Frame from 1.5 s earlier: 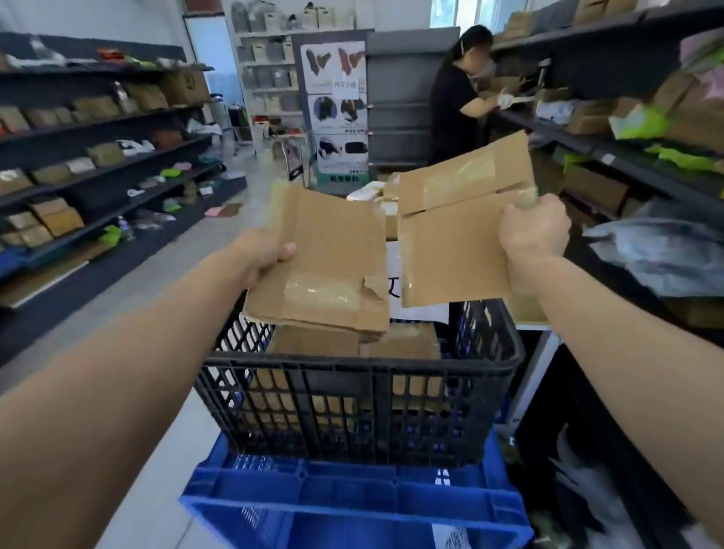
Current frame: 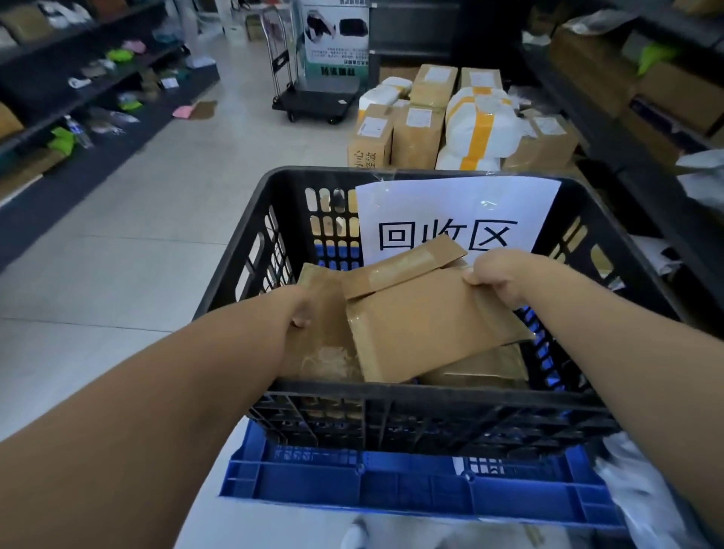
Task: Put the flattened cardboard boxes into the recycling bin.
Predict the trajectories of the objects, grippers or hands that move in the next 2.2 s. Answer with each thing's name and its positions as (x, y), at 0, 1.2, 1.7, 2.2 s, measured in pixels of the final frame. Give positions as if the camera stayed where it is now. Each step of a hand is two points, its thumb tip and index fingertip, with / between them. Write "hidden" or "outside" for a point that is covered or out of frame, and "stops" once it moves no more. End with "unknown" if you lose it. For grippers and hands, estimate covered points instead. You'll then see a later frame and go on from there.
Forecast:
flattened cardboard box with torn tape: (325, 334) (339, 384) stops
flattened cardboard box with taped flap: (428, 311) (356, 320) (345, 329) (342, 320)
left hand: (303, 310)/(291, 312) (312, 308)/(304, 301) unknown
right hand: (470, 275)/(465, 285) (412, 310)/(414, 319) (377, 325)/(380, 324) (383, 303)/(396, 307)

